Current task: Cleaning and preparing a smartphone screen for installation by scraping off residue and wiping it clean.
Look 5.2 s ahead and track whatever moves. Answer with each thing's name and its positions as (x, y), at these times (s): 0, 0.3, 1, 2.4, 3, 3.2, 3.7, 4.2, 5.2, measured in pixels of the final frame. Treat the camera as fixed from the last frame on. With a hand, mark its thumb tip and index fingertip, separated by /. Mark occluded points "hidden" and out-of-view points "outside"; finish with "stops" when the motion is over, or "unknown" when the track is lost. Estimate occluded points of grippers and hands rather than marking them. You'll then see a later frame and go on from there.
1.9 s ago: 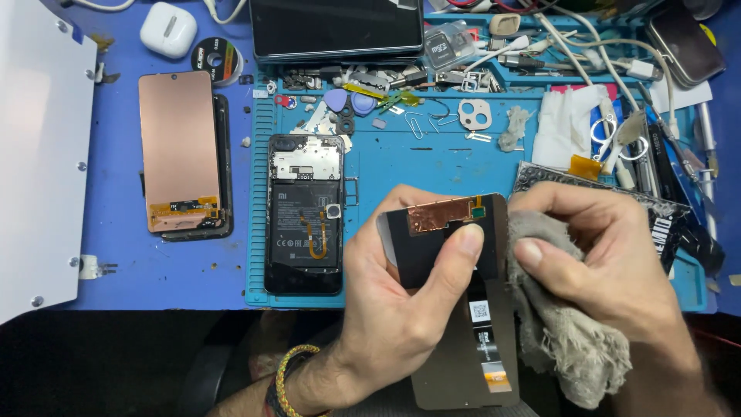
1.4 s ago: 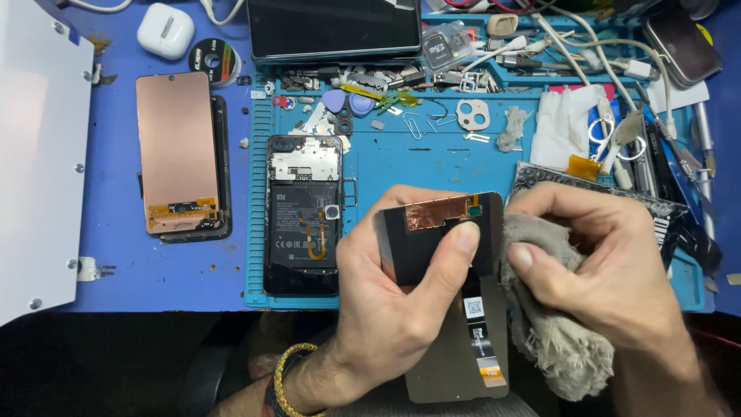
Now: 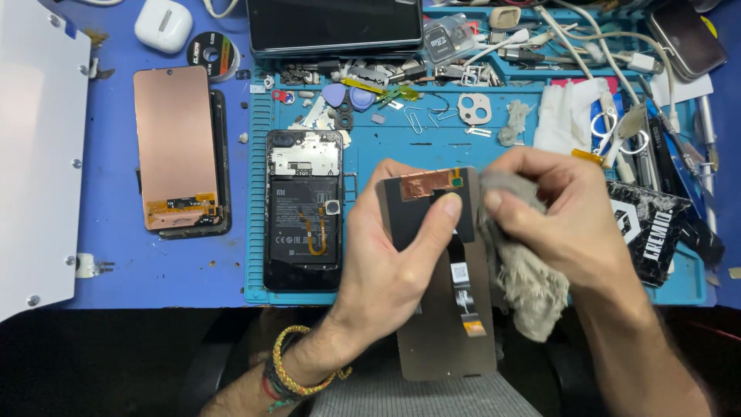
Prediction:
phone screen with grey metal back and flex cable: (439, 275) (439, 280) (448, 282) (360, 182) (403, 194) (469, 286) (459, 318) (459, 320) (452, 309)
grey frayed cleaning rag: (522, 257) (531, 253) (531, 250) (529, 340) (532, 286) (641, 293) (611, 264) (590, 264) (567, 248)
left hand: (448, 199)/(430, 199) (449, 200)/(429, 198) (472, 211)/(450, 208) (315, 106)/(316, 91) (276, 172)/(297, 134) (291, 239)/(408, 245) (490, 253)/(457, 287) (504, 266)/(454, 288) (487, 246)/(437, 279)
right hand: (484, 201)/(486, 202) (488, 199)/(488, 199) (505, 172)/(509, 179) (475, 295)/(496, 302) (520, 219)/(530, 206) (581, 246)/(586, 224) (580, 224)/(563, 213) (527, 248)/(526, 242) (509, 230)/(512, 224)

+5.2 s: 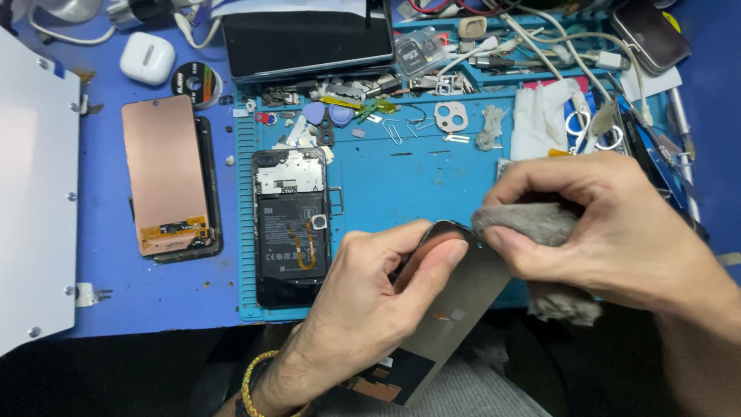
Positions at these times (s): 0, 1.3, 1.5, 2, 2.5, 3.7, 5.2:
phone screen with grey metal back and flex cable: (431, 315) (422, 296) (433, 300) (424, 321) (432, 312) (409, 273) (383, 240)
grey frayed cleaning rag: (542, 249) (516, 255) (498, 250) (504, 246) (502, 242) (538, 264) (473, 260)
left hand: (462, 252)/(416, 286) (435, 242)/(415, 275) (442, 244)/(411, 280) (449, 244)/(420, 282) (456, 246)/(424, 283) (384, 186)/(402, 220) (352, 166)/(359, 191)
right hand: (485, 234)/(488, 228) (465, 230)/(464, 234) (465, 228)/(459, 230) (467, 227)/(465, 224) (461, 222)/(463, 220) (513, 215)/(520, 207) (440, 219)/(446, 228)

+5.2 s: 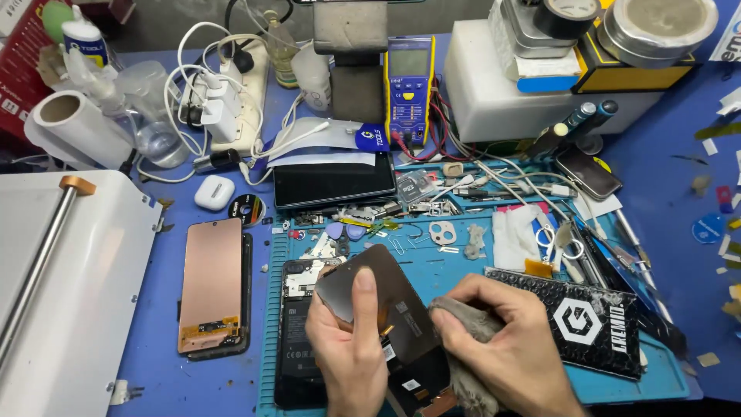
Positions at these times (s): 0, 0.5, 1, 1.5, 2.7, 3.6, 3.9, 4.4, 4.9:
phone screen with grey metal back and flex cable: (390, 336) (402, 344) (408, 341) (409, 348) (417, 342) (396, 323) (397, 285) (397, 287) (410, 300)
grey frayed cleaning rag: (467, 353) (481, 369) (492, 367) (477, 346) (473, 338) (518, 408) (497, 384) (507, 370) (504, 351)
left hand: (365, 274)/(370, 294) (392, 283)/(394, 303) (402, 287)/(411, 302) (405, 287)/(417, 300) (398, 287)/(409, 276) (375, 273)/(384, 267) (350, 281)/(395, 255) (427, 292)/(393, 254) (439, 302)/(403, 265)
right hand: (436, 317)/(443, 324) (453, 321)/(458, 321) (457, 325)/(467, 336) (446, 309)/(452, 317) (459, 322)/(447, 314) (478, 368)/(483, 360) (462, 341)/(471, 327) (481, 320)/(485, 313) (473, 311)/(476, 307)

